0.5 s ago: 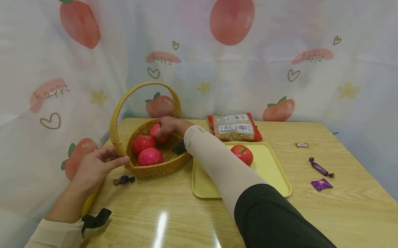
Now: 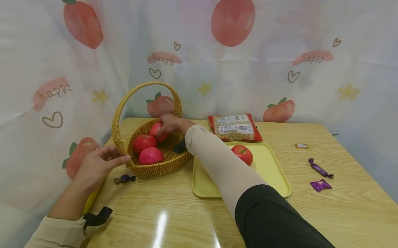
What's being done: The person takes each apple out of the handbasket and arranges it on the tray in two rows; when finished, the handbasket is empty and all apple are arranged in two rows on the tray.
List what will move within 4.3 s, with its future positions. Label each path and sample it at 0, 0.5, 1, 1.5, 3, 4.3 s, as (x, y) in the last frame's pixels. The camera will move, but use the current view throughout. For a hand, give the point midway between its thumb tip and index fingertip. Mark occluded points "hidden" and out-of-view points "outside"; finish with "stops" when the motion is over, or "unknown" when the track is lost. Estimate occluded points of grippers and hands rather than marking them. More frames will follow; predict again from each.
pinkish-red apple: (159, 132) (160, 130) (161, 129) (163, 129) (181, 145) (204, 165)
right hand: (158, 132) (159, 129) (161, 128) (163, 127) (180, 144) (205, 163)

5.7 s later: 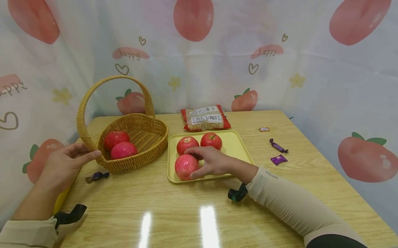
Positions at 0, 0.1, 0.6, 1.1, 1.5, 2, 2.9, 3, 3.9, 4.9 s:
right hand: (187, 166) (188, 166) (190, 163) (190, 160) (188, 156) (178, 148) (150, 140) (146, 139) (125, 131) (116, 128)

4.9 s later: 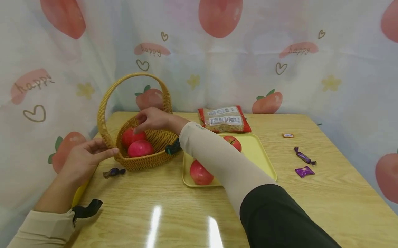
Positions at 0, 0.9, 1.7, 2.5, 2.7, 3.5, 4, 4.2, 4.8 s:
red apple: (133, 138) (133, 138) (132, 138) (133, 132) (136, 130) (144, 125) (153, 122) (156, 122) (164, 125)
right hand: (134, 126) (129, 131) (129, 140) (131, 134) (133, 130) (142, 124) (149, 121) (152, 121) (161, 124)

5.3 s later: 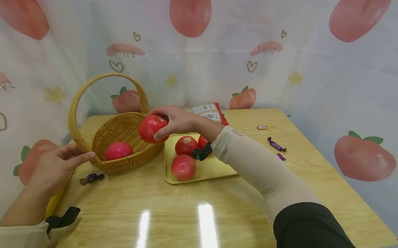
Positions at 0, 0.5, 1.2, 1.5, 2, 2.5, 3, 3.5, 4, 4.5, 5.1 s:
red apple: (154, 129) (178, 136) (197, 141) (203, 146) (208, 155) (211, 161) (209, 163) (204, 166) stops
right hand: (150, 127) (175, 134) (194, 141) (200, 146) (205, 155) (209, 160) (207, 162) (209, 160) (207, 159) (202, 154) (184, 152)

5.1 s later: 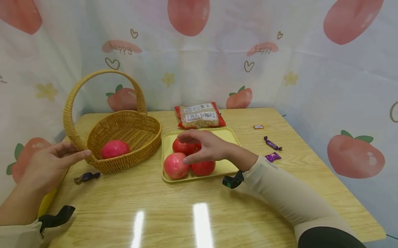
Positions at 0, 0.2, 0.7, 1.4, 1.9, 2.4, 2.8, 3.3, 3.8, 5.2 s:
bright pink apple: (115, 149) (115, 149) (115, 149) (115, 149) (115, 149) (115, 149) (115, 149) (115, 149) (113, 151) (121, 141)
right hand: (182, 150) (177, 150) (164, 147) (145, 147) (130, 145) (117, 143) (113, 142) (111, 148) (112, 151) (120, 141)

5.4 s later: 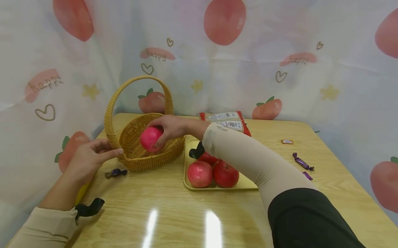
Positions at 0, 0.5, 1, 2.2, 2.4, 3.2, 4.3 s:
bright pink apple: (152, 139) (162, 140) (169, 140) (197, 145) (203, 146) (224, 149) (249, 157)
right hand: (151, 139) (161, 140) (168, 139) (195, 144) (202, 145) (222, 149) (249, 156)

